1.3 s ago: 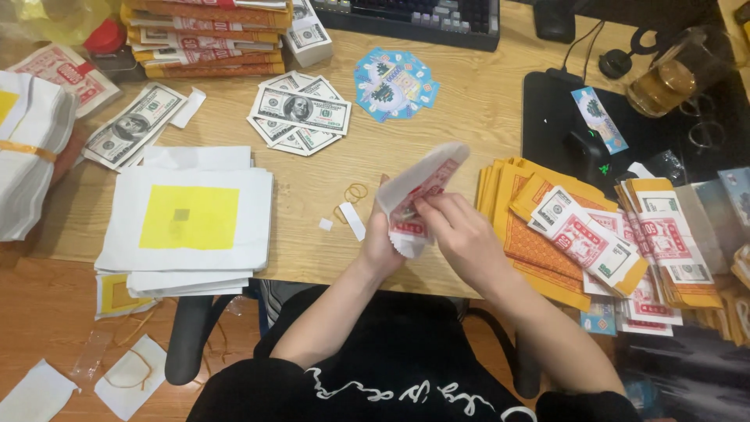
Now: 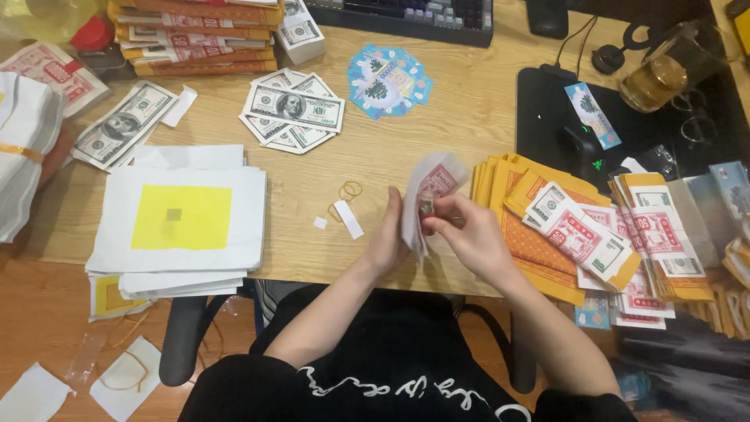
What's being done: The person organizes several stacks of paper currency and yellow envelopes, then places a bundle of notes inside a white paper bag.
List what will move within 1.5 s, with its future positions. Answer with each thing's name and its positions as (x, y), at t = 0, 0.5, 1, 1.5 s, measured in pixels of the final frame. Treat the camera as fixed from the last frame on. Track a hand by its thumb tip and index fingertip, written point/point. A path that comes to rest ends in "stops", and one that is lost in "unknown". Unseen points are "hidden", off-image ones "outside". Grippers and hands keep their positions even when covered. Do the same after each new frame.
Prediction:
stack of red-and-white paper notes: (429, 202) (417, 210) (419, 206) (405, 203)
left hand: (393, 180)/(443, 190) (401, 197)/(431, 190) (387, 193)/(430, 189) (377, 183)/(427, 183)
right hand: (424, 223)/(430, 206) (425, 232)/(416, 224) (415, 220)/(421, 200) (423, 217)/(410, 210)

